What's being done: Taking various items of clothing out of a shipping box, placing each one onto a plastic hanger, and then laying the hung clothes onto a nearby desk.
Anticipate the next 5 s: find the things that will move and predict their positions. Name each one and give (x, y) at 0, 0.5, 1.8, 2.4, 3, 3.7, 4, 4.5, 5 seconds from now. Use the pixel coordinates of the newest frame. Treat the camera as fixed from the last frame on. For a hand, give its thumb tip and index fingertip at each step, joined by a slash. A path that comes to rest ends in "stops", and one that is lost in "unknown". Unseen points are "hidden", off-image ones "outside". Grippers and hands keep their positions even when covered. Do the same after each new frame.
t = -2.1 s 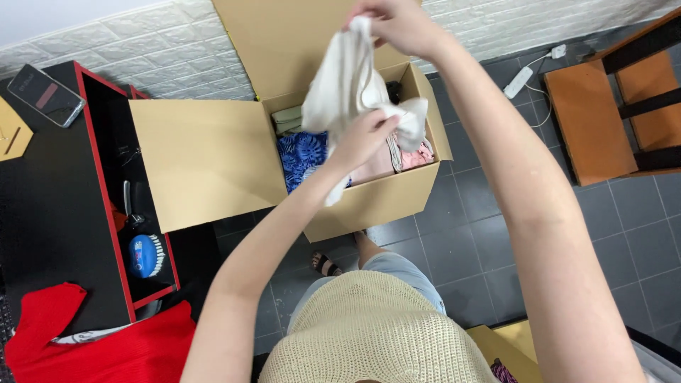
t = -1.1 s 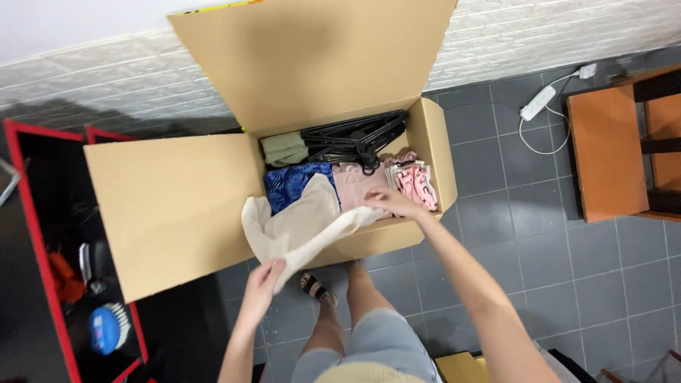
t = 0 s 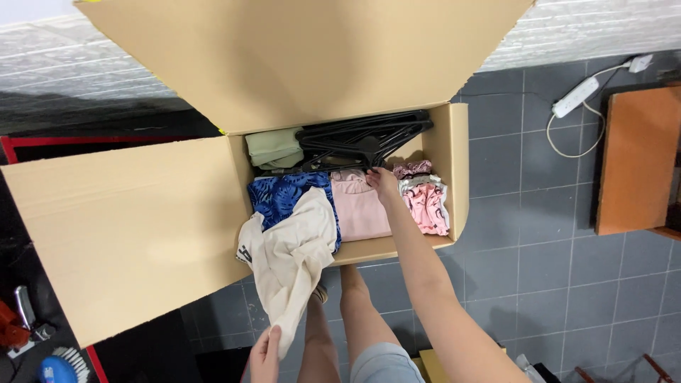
white unicorn T-shirt: (289, 261) (286, 284) outside outside outside outside outside outside outside
black plastic hanger: (367, 144) (411, 160) outside outside outside outside outside outside outside
left hand: (276, 327)/(285, 325) (249, 328)/(250, 338) outside outside outside outside outside outside outside
right hand: (378, 168)/(373, 167) (426, 214)/(425, 202) outside outside outside outside outside outside outside

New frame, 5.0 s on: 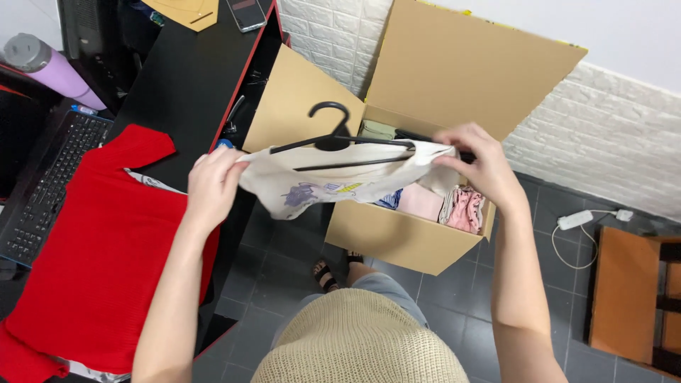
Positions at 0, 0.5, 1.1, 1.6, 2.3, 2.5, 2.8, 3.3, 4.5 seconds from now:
white unicorn T-shirt: (335, 183) (349, 174) (341, 182) (293, 203) (99, 261) (35, 261) (56, 241) (101, 245) (157, 186)
black plastic hanger: (333, 141) (330, 135) (345, 131) (286, 134) outside outside outside (51, 216) hidden
left hand: (248, 161)/(250, 162) (245, 166)/(250, 172) (246, 172)/(248, 167) (225, 269)/(198, 252) (118, 352)/(111, 355) (57, 358)/(55, 363) (32, 334)/(35, 337) (51, 328)/(50, 333) (253, 179)/(254, 180)
right hand: (432, 160)/(437, 140) (466, 107)/(468, 105) (430, 125)/(423, 122) (371, 106)/(373, 111) (50, 88)/(66, 93) outside outside (69, 173)/(81, 176) (371, 220)/(370, 223)

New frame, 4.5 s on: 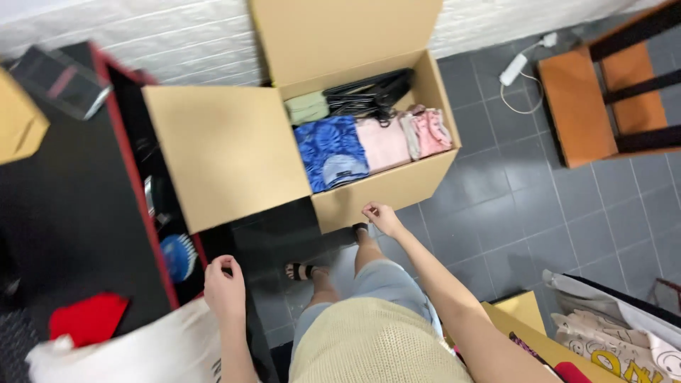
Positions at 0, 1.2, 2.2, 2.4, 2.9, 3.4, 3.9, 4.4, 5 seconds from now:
pale pink blouse: (383, 143) (377, 151) (421, 94) (463, 78) (540, 49) (532, 67) (509, 101) (521, 101) (466, 126)
left hand: (231, 263)/(233, 262) (358, 173)/(359, 161) (387, 90)/(400, 115) (446, 68)/(435, 36) outside outside outside (543, 72)/(554, 84) (560, 66)/(586, 49)
right hand: (363, 211)/(363, 214) (389, 160)/(398, 160) (456, 106)/(445, 109) (488, 91)/(493, 77) (675, 32)/(661, 21) outside outside (637, 26)/(657, 28) (521, 89)/(545, 61)

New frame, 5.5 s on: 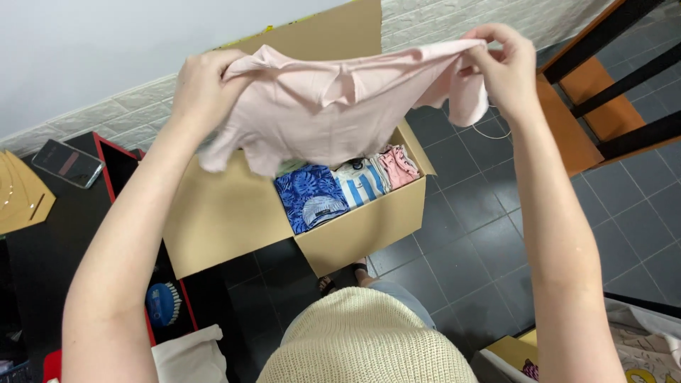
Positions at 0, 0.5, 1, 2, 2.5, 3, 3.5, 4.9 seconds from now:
pale pink blouse: (340, 104) (299, 119) (321, 176) (340, 164) (333, 162) (329, 164) (324, 171) (266, 211)
black plastic hanger: hidden hidden hidden hidden hidden (342, 134) (345, 111) (401, 155)
left hand: (255, 69)/(237, 86) (228, 59)/(247, 43) (322, 138)/(322, 125) (322, 190)/(324, 188) (330, 178)/(335, 190) (328, 176)/(332, 183) (302, 178)/(304, 185) (270, 179)/(286, 174)
right hand: (470, 46)/(462, 43) (407, 185)/(389, 175) (345, 127)/(336, 114) (373, 156)/(377, 157) (356, 160)/(350, 160) (346, 145)/(348, 139) (358, 106)/(360, 107) (435, 127)/(428, 134)

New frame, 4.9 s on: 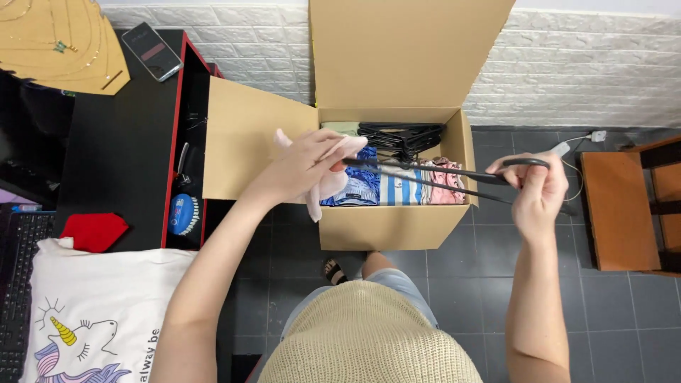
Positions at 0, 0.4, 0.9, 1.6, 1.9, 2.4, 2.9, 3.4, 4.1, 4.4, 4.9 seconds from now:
pale pink blouse: (322, 176) (358, 194) (357, 216) (348, 204) (353, 208) (356, 203) (363, 207) (344, 202) (319, 197) (296, 202) (276, 244)
black plastic hanger: (484, 179) (478, 178) (463, 181) (387, 163) (385, 170) (328, 184) (340, 185) (342, 178) (344, 161) (315, 160) (258, 217)
left hand: (342, 146)/(355, 147) (360, 149)/(357, 158) (391, 179)/(376, 187) (386, 167)/(366, 168) (379, 181)/(349, 178) (322, 187)/(319, 184) (340, 192)/(332, 183) (325, 187)/(321, 175) (220, 188)/(230, 184) (183, 213)/(192, 206) (206, 307)/(205, 297)
right hand: (541, 166)/(525, 170) (542, 154)/(521, 160) (504, 158)/(480, 164) (396, 202)/(400, 199) (404, 185)/(402, 176) (472, 170)/(442, 168) (431, 182)/(444, 176) (383, 182)/(385, 176) (382, 159)/(382, 154) (359, 146)/(355, 143) (291, 184)/(289, 181)

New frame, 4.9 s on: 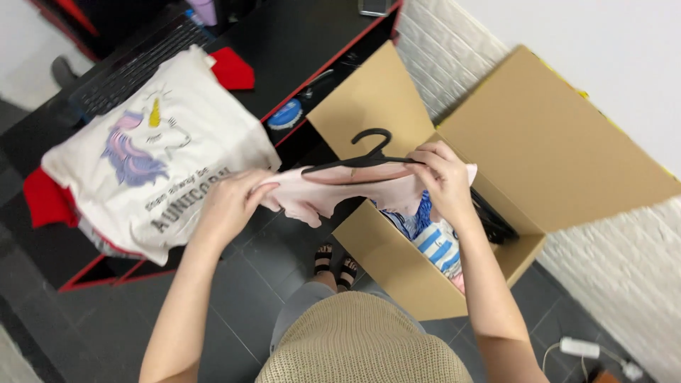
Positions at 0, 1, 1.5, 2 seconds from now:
pale pink blouse: (356, 191) (152, 171) (92, 114) (150, 138)
black plastic hanger: (364, 162) (116, 110) (22, 24) (105, 80)
left hand: (275, 186)/(278, 179) (80, 247)/(53, 236) outside (40, 145)/(22, 143)
right hand: (408, 162)/(407, 159) (194, 56)/(199, 60) outside (171, 64)/(175, 66)

